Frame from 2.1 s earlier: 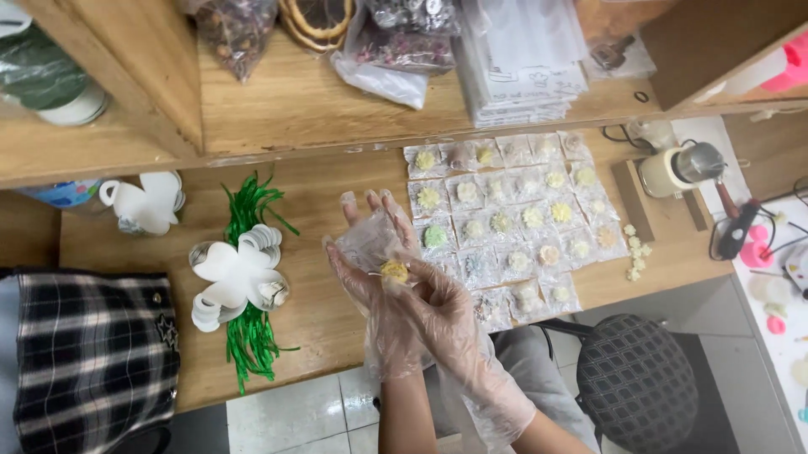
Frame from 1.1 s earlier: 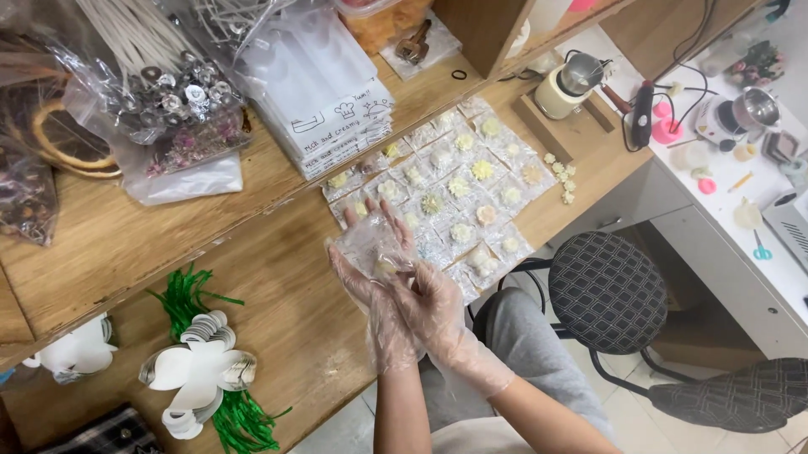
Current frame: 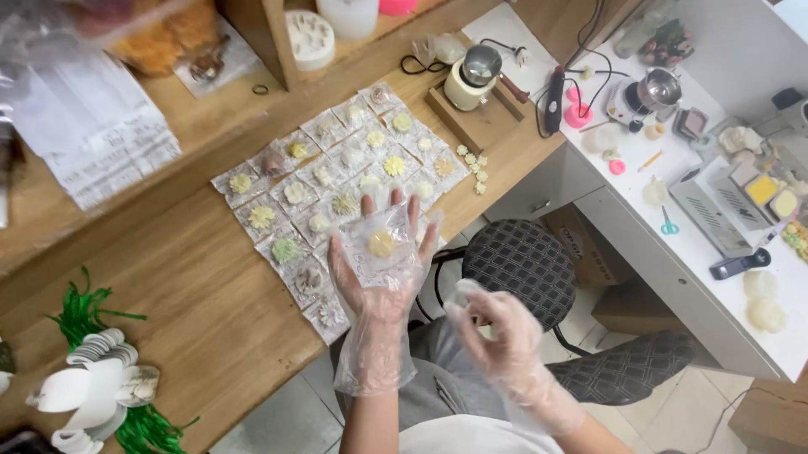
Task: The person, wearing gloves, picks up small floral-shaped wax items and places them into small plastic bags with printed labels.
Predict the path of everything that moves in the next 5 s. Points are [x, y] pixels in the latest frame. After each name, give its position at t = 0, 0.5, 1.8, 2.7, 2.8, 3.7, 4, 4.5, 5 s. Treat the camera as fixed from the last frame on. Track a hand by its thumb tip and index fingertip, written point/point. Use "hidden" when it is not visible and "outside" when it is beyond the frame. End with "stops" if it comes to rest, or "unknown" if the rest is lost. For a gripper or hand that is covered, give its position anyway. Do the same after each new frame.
yellow wax flower: [381, 243] [465, 321] hidden hidden hidden hidden hidden [487, 287] [473, 299]
small printed plastic bag: [381, 246] [465, 331] [473, 300] [467, 304] [469, 306] [482, 289] [499, 291] [487, 282] [472, 293]
left hand: [328, 235]/[362, 196] [423, 306]/[458, 261] [454, 298]/[465, 293] [477, 316]/[466, 297] [480, 317]/[469, 296] [486, 300]/[472, 277] [505, 299]/[494, 277] [480, 284]/[477, 264] [459, 272]/[463, 271]
right hand: [457, 312]/[470, 283] [501, 341]/[489, 325] [494, 288]/[484, 273] [489, 287]/[503, 290] [493, 286]/[504, 292] [511, 272]/[500, 249] [519, 270]/[505, 250] [514, 259]/[506, 265] [507, 277]/[502, 280]

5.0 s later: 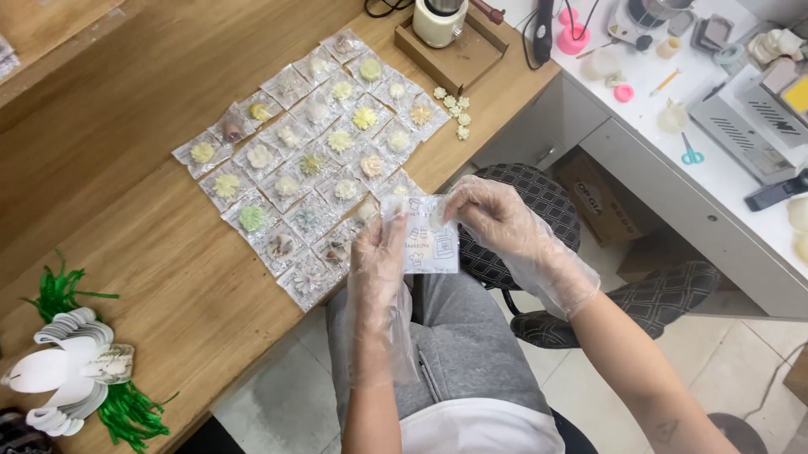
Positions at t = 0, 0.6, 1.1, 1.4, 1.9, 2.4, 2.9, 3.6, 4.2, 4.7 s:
yellow wax flower: [422, 241] [431, 241] [433, 213] [419, 195] [441, 209] [442, 226] [449, 229] [460, 161] [437, 167] [413, 168]
small printed plastic bag: [420, 235] [434, 234] [435, 205] [413, 201] [433, 215] [434, 236] [443, 236] [457, 160] [435, 164] [414, 168]
left hand: [405, 213]/[415, 212] [413, 214]/[424, 204] [384, 208]/[401, 192] [420, 225]/[400, 198] [428, 238]/[427, 208] [439, 240]/[434, 217] [465, 246]/[456, 215] [411, 274]/[385, 251] [399, 268]/[375, 253] [395, 266]/[373, 258]
right hand: [455, 213]/[449, 217] [452, 211]/[450, 195] [463, 197]/[458, 193] [430, 249]/[416, 235] [448, 192]/[454, 202] [447, 212]/[453, 214] [457, 214]/[458, 219] [469, 162]/[467, 164] [450, 174]/[456, 181] [454, 123]/[461, 92]

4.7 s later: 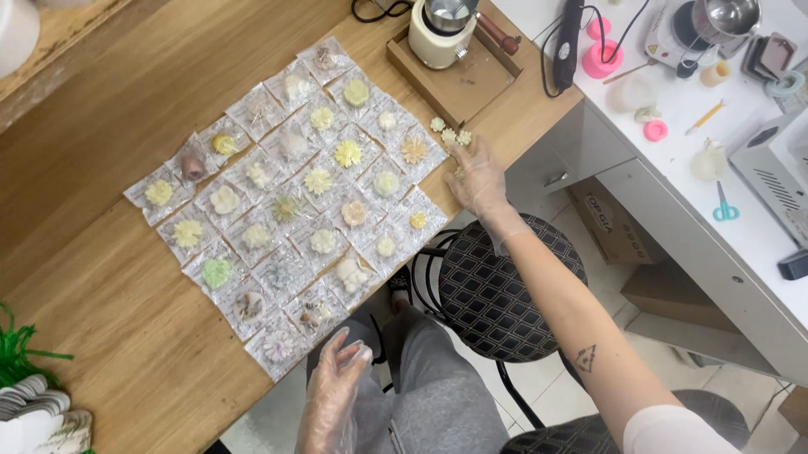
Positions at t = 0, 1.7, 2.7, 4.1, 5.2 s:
small printed plastic bag: hidden outside outside [388, 304] [414, 376]
right hand: [445, 176]/[455, 139] [245, 260]/[231, 244] outside [463, 403]/[468, 390] [477, 380]/[453, 349]

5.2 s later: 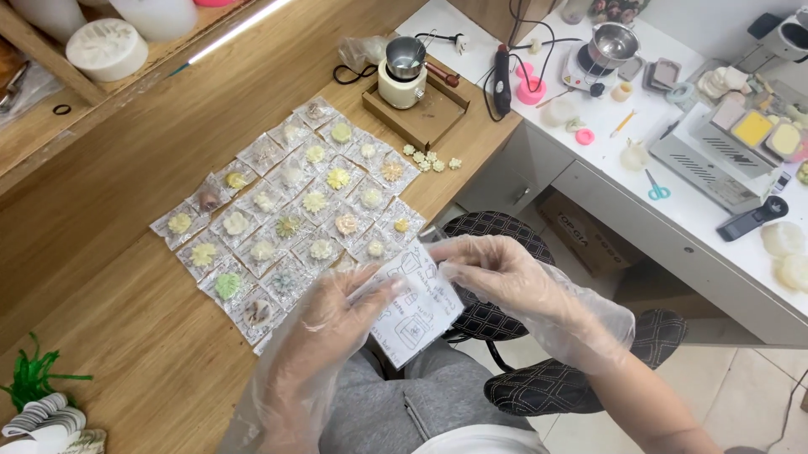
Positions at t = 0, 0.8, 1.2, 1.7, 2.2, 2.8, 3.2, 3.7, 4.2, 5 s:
small printed plastic bag: [408, 304] [416, 288] [427, 303] [440, 275] [648, 179] [429, 254] [424, 244] [440, 238] [431, 246] [431, 246]
left hand: [396, 292]/[407, 279] [414, 266]/[425, 270] [427, 277]/[436, 286] [442, 246]/[443, 250] [398, 259]/[361, 222] [458, 281]/[420, 237] [443, 260]/[410, 228] [456, 258]/[410, 221] [444, 267]/[394, 227] [451, 251]/[398, 222]
right hand: [450, 272]/[431, 258] [466, 282]/[451, 275] [470, 302]/[466, 295] [480, 266]/[482, 267] [694, 223]/[706, 232] [459, 269]/[474, 268] [456, 259]/[471, 253] [468, 246]/[477, 224] [465, 251]/[477, 243] [460, 271]/[462, 260]

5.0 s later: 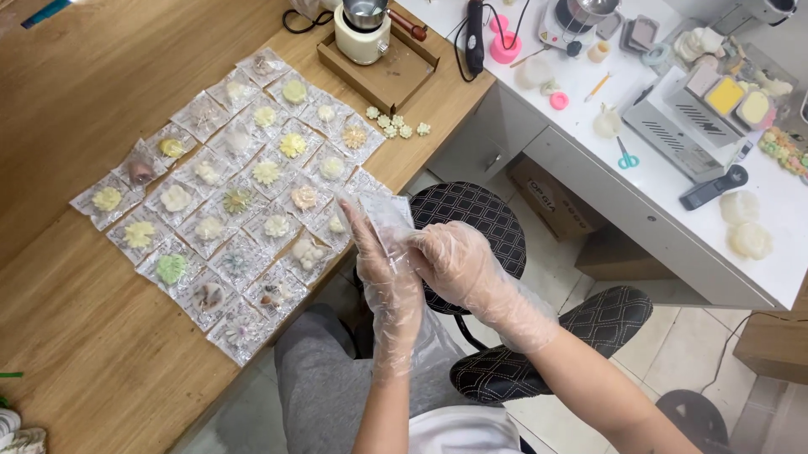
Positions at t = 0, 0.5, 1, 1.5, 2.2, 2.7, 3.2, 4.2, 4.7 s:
small printed plastic bag: [383, 224] [382, 228] [386, 227] [388, 228] [382, 233] [385, 220] [427, 208] [387, 250] [313, 259]
left hand: [399, 232]/[339, 200] [396, 236]/[334, 200] [401, 237]/[333, 204] [397, 250]/[337, 207] [382, 232]/[352, 208] [393, 243]/[348, 202] [420, 242]/[358, 204] [357, 233]/[367, 218] [271, 257]/[305, 235]
right hand: [410, 253]/[411, 242] [410, 243]/[414, 213] [417, 241]/[418, 229] [415, 237]/[422, 230] [410, 238]/[419, 228] [416, 229]/[421, 226] [448, 211]/[452, 204] [409, 253]/[404, 228] [421, 283]/[414, 264]

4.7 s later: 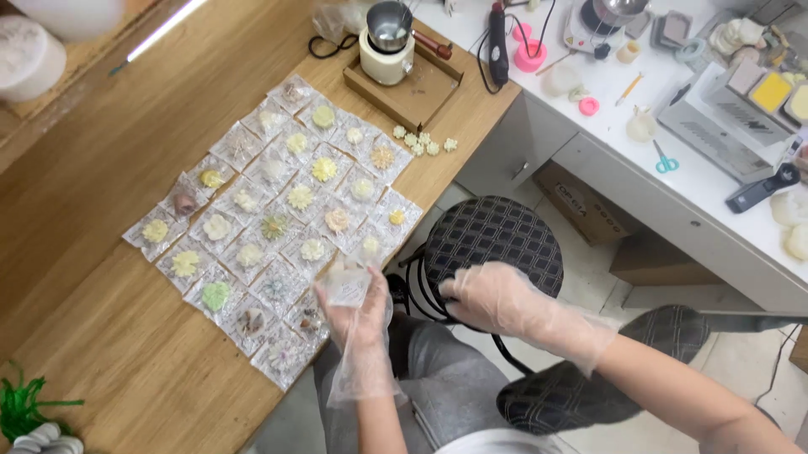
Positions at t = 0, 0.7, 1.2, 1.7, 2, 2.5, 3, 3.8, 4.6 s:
small printed plastic bag: [348, 284] [316, 289] [325, 280] [302, 262] [279, 307] [267, 323] [269, 320] [299, 299] [321, 309]
cream wax flower: [451, 144] [442, 139] [441, 158] [345, 274] [256, 407] [251, 379] [241, 376] [269, 341] [298, 337]
left hand: [310, 284]/[340, 260] [274, 288]/[314, 252] [284, 277]/[320, 241] [255, 277]/[286, 238] [225, 320]/[250, 274] [206, 345]/[218, 286] [214, 332]/[229, 270] [246, 310]/[261, 248] [249, 306]/[293, 248]
right hand: [458, 308]/[449, 289] [435, 158]/[451, 142] [440, 164]/[453, 160] [370, 275]/[359, 257] [316, 368]/[296, 334] [301, 358]/[302, 344] [319, 370]/[299, 342] [334, 363]/[328, 318] [386, 287]/[367, 274]

